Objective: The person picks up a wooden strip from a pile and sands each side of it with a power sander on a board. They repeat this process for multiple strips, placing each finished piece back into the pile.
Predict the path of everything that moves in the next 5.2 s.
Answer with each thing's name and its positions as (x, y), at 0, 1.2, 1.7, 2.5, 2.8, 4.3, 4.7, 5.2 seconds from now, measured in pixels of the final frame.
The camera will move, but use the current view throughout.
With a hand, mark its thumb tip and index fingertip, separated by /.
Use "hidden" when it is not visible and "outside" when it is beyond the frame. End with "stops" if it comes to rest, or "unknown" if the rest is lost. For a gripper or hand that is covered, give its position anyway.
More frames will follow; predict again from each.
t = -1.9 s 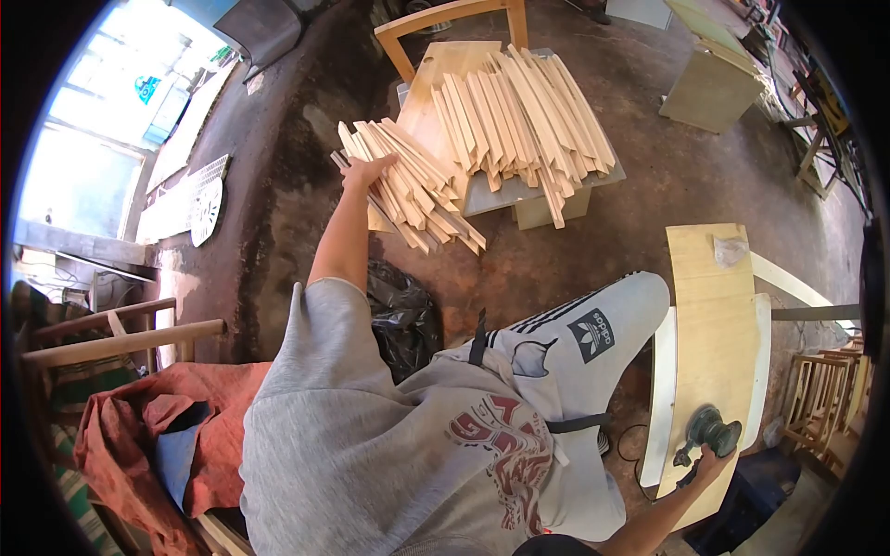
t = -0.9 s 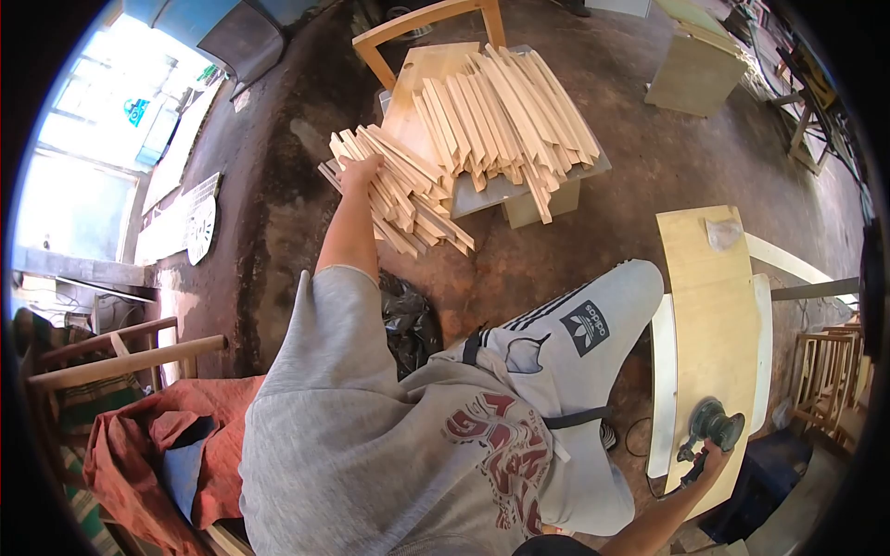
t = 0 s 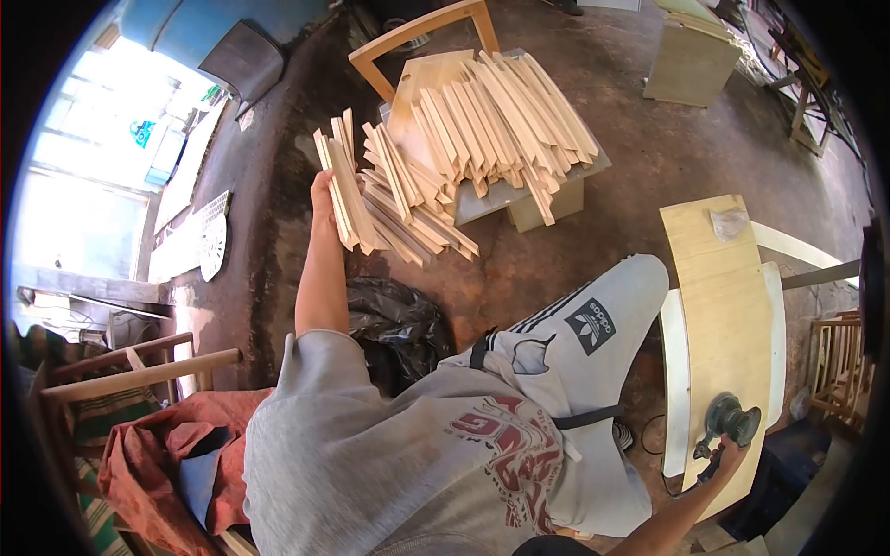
dark green power sander: (730, 420) (739, 410) (739, 401) (734, 400) (733, 395) (734, 395) (737, 400) (742, 402)
bundle of wooden strips: (345, 188) (727, 280) (727, 276) (721, 275) (721, 275) (721, 275) (721, 275) hidden
bundle of wooden strips: (392, 170) (392, 170) (392, 170) (392, 170) (392, 170) (393, 168) (637, 141) (745, 284)
left hand: (330, 168)/(352, 163) (725, 280)/(734, 262) (708, 262)/(711, 252) (725, 262)/(722, 253) (503, 162)/(499, 156) (394, 150)/(402, 152) (655, 136)/(659, 126) (738, 303)/(756, 275)
right hand: (726, 435)/(736, 429) (726, 426)/(752, 426) (727, 419)/(748, 421) (728, 412)/(731, 408) (732, 410)/(735, 409) (731, 411)/(735, 409) (728, 415)/(743, 412) (732, 421)/(751, 419)

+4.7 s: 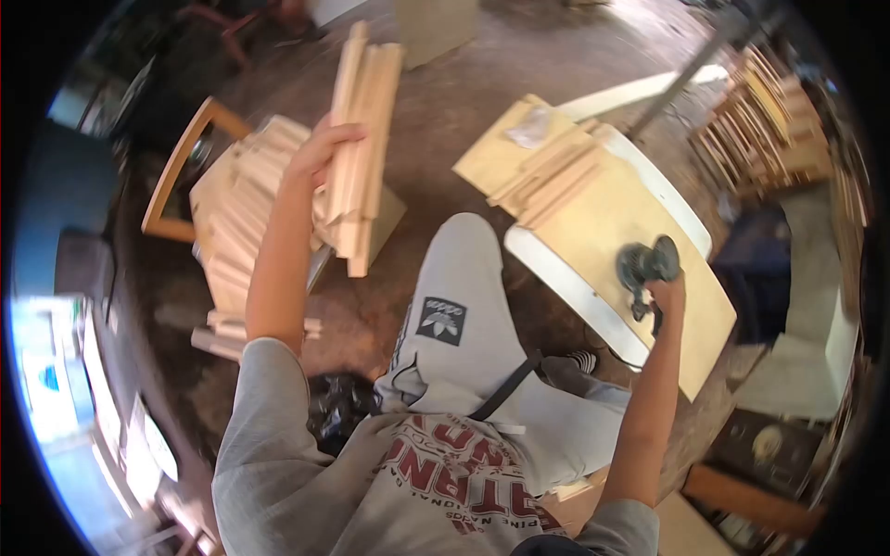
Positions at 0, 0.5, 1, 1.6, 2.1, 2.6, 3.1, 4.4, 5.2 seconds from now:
bundle of wooden strips: (357, 146) (581, 167) (567, 180) (564, 193) (564, 193) (564, 193) (564, 193) hidden hidden
bundle of wooden strips: hidden hidden hidden (234, 285) (236, 285) (241, 286) (242, 282) (569, 161) (543, 159)
left hand: (367, 129)/(375, 112) (584, 187)/(586, 151) (566, 168)/(554, 153) (267, 225)/(261, 218) (241, 269)/(229, 286) (244, 273)/(216, 283) (248, 272)/(223, 278) (588, 177)/(583, 146) (590, 248)/(588, 233)
right hand: (648, 285)/(664, 269) (655, 289)/(676, 270) (657, 288)/(675, 272) (649, 279)/(651, 273) (647, 279)/(651, 274) (649, 280)/(652, 275) (649, 278)/(650, 272) (658, 288)/(676, 272) (659, 299)/(681, 281)

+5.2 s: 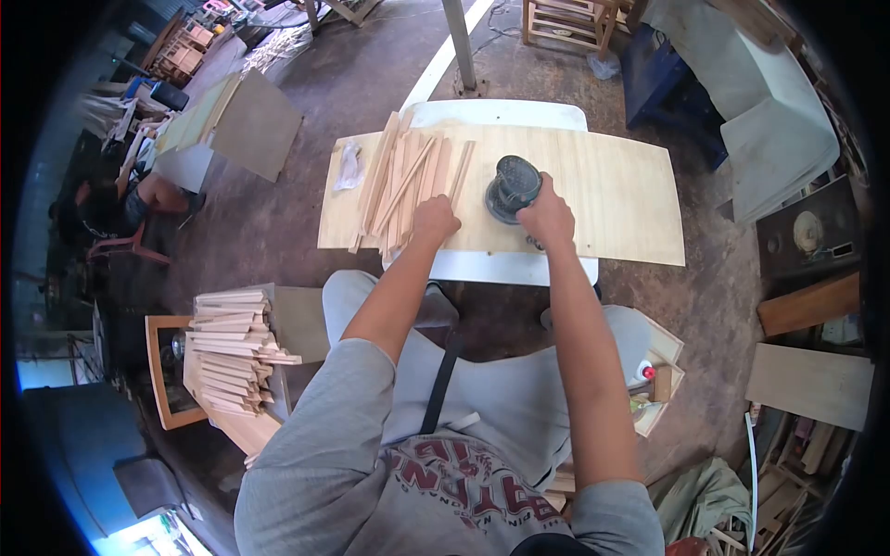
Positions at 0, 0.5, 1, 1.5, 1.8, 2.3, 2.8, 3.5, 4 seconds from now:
dark green power sander: (513, 190) (543, 216) (542, 216) (548, 212) (543, 214) (543, 214) (541, 209) (533, 212) (530, 214)
single wooden strip: (458, 185) (468, 238) (493, 196) (537, 191) (534, 195) (540, 194) (532, 190) (524, 198) (535, 190)
left hand: (450, 221)/(441, 210) (444, 270)/(441, 269) (519, 255)/(517, 256) (551, 251)/(549, 248) (550, 249)/(552, 246) (555, 250)/(558, 245) (532, 246)/(532, 247) (543, 253)/(543, 251) (542, 249)/(537, 248)
right hand: (530, 213)/(545, 177) (565, 236)/(569, 200) (542, 227)/(569, 211) (543, 222)/(566, 213) (543, 227)/(562, 212) (547, 227)/(571, 211) (548, 224)/(562, 215) (536, 223)/(547, 217) (537, 226)/(548, 215)

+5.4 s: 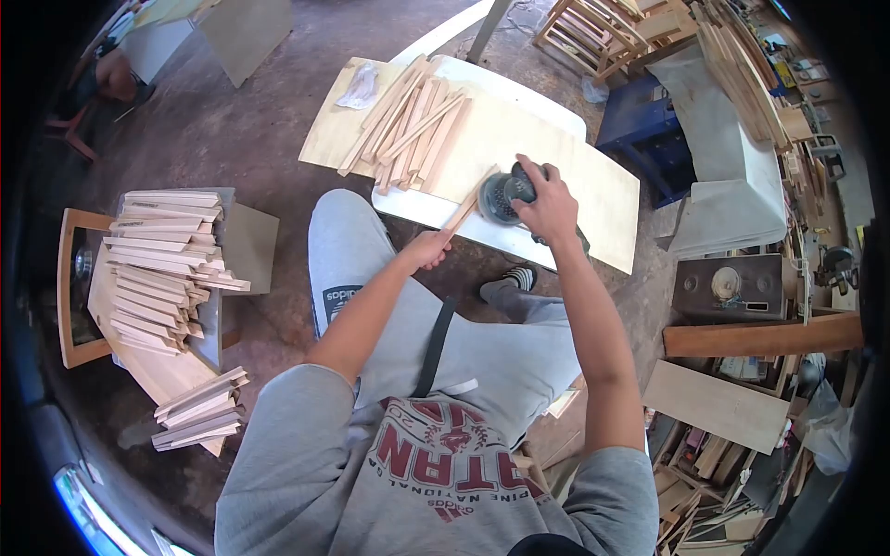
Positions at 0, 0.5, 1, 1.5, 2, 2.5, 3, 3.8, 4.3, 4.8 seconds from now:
dark green power sander: (509, 193) (505, 179) (493, 188) (492, 175) (479, 191) (506, 178) (498, 186) (491, 185) (514, 164) (513, 175)
right hand: (520, 205)/(522, 158) (511, 186)/(502, 143) (499, 196)/(490, 152) (493, 181)/(492, 136) (480, 206)/(476, 156) (509, 188)/(509, 142) (500, 198)/(494, 153) (494, 200)/(494, 151) (517, 170)/(520, 128) (514, 184)/(515, 144)

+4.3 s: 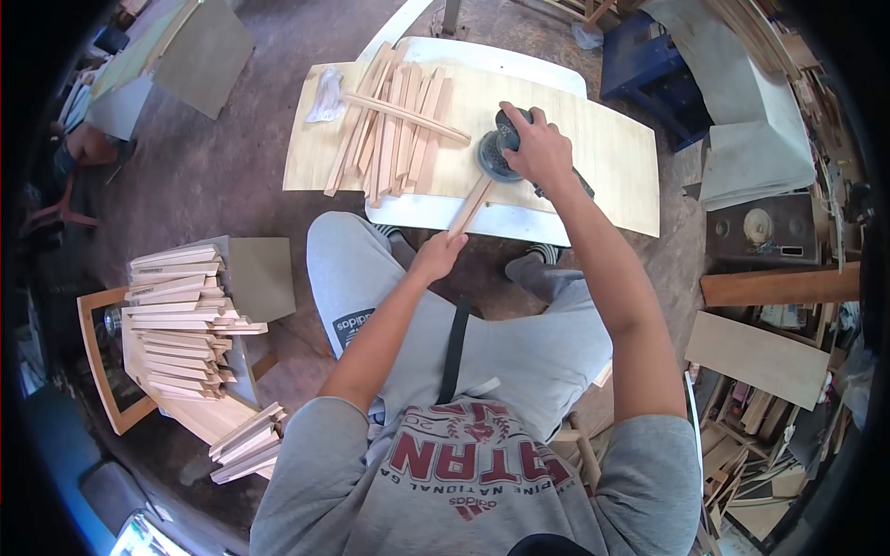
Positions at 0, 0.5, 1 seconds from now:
dark green power sander: (506, 149) (506, 162) (588, 177)
single wooden strip: (473, 202) (472, 210) (493, 202)
left hand: (464, 235)/(454, 242) (460, 241)/(447, 252) (475, 211)/(458, 230)
right hand: (511, 154)/(504, 107) (510, 171)/(501, 127) (591, 182)/(603, 144)

